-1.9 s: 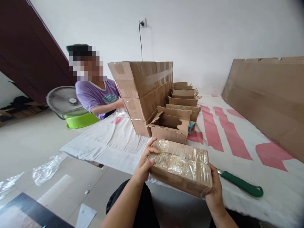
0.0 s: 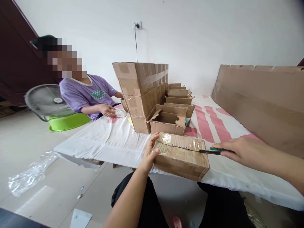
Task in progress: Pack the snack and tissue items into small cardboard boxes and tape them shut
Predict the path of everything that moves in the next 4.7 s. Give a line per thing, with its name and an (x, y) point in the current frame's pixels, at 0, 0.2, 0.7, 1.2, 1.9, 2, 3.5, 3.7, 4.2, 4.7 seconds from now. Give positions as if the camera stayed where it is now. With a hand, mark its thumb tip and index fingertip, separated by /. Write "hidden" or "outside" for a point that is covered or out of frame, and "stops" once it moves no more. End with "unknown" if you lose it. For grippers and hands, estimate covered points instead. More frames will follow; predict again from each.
small cardboard box with yellowed tape: (181, 156) (181, 157) (182, 156) (179, 159) (181, 160) (180, 160) (182, 161) (181, 161) (186, 162) (189, 161)
green-handled knife: (219, 151) (230, 153) (229, 164) (266, 185) stops
left hand: (158, 148)/(159, 136) (158, 148)/(159, 135) (157, 149)/(159, 138) (153, 150)/(156, 138) (159, 150)/(163, 144) (159, 150)/(163, 145) (158, 150)/(163, 148) (159, 150)/(163, 148) (163, 151)/(167, 150) (165, 151)/(169, 147)
right hand: (220, 144)/(216, 140) (231, 149)/(226, 145) (221, 160)/(216, 156) (209, 168)/(207, 159) (192, 148)/(187, 140) (189, 146)/(184, 139) (186, 144)/(183, 145) (187, 145)/(186, 150) (200, 155)/(196, 158) (240, 156)/(237, 157)

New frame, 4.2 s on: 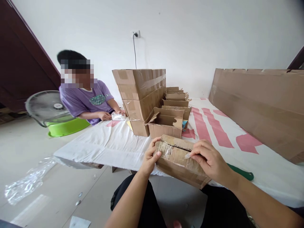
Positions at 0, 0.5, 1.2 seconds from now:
left hand: (160, 152)/(165, 151) (162, 152)/(166, 148) (162, 150)/(164, 141)
right hand: (194, 154)/(190, 157) (233, 155)/(231, 155) (239, 183)/(240, 187)

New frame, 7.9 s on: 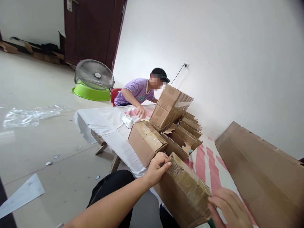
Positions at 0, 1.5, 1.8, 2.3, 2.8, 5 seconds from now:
small cardboard box with yellowed tape: (183, 190) (172, 187) (185, 184) (183, 185) (187, 184) (183, 161)
yellow snack box: hidden (170, 170) (170, 170) (170, 170) (187, 184) (189, 207)
left hand: (171, 163)/(167, 169) (167, 157)/(167, 159) (171, 176)/(170, 172) (170, 180)/(170, 177) (172, 189)/(174, 183) (164, 184)/(164, 185)
right hand: (206, 204)/(201, 199) (171, 181)/(169, 183) (170, 192)/(166, 185) (184, 179)/(186, 175) (191, 197)/(183, 178) unknown

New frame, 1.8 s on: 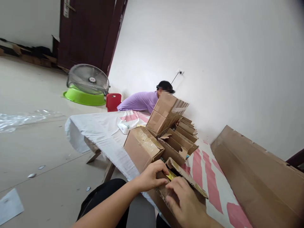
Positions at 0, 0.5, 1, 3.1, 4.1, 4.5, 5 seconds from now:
small cardboard box with yellowed tape: (183, 189) (181, 190) (185, 189) (181, 165) (181, 165) (181, 165) (182, 153)
yellow snack box: (171, 177) (171, 177) (185, 188) (185, 211) (181, 184) (180, 181) (181, 174)
left hand: (170, 181)/(168, 177) (168, 185)/(169, 182) (171, 195)/(172, 188) (162, 190)/(162, 191) (173, 178)/(169, 167) (172, 176)/(171, 165) (170, 173)/(168, 159)
right hand: (169, 199)/(164, 191) (182, 184)/(184, 180) (189, 202)/(181, 183) unknown

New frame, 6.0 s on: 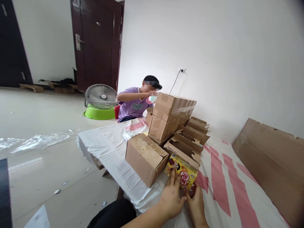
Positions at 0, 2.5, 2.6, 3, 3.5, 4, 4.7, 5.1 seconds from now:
green-handled knife: hidden outside outside outside (245, 222) (176, 177) outside outside
yellow snack box: (181, 172) (182, 162) stops
small cardboard box with clear tape: (146, 159) (192, 211) (197, 214) (197, 215) (198, 218) (199, 223) (199, 217) (200, 217)
left hand: (183, 199)/(179, 175) (168, 176)/(172, 174) (172, 180)/(177, 180) (173, 180)/(176, 172) (174, 182)/(178, 170) (174, 181)/(177, 169) (177, 181)/(176, 170) (179, 183)/(181, 176)

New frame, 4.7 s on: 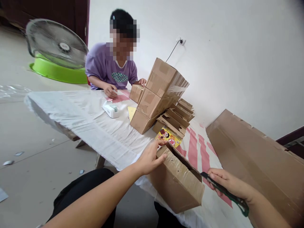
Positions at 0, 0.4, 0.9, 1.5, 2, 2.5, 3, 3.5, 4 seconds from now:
green-handled knife: (224, 192) (208, 199) (212, 209) stops
left hand: (166, 154)/(166, 145) (168, 156)/(169, 150) (169, 155)/(169, 157) (170, 158)/(170, 157) (170, 159)/(167, 160) (167, 160)/(173, 154) stops
right hand: (208, 174)/(211, 185) (200, 197)/(200, 200) (190, 168)/(188, 165) (184, 160)/(183, 165) (200, 158)/(201, 163) (188, 164)/(188, 166) (181, 166)/(180, 162) (187, 159)/(185, 161) (181, 162)/(180, 164)

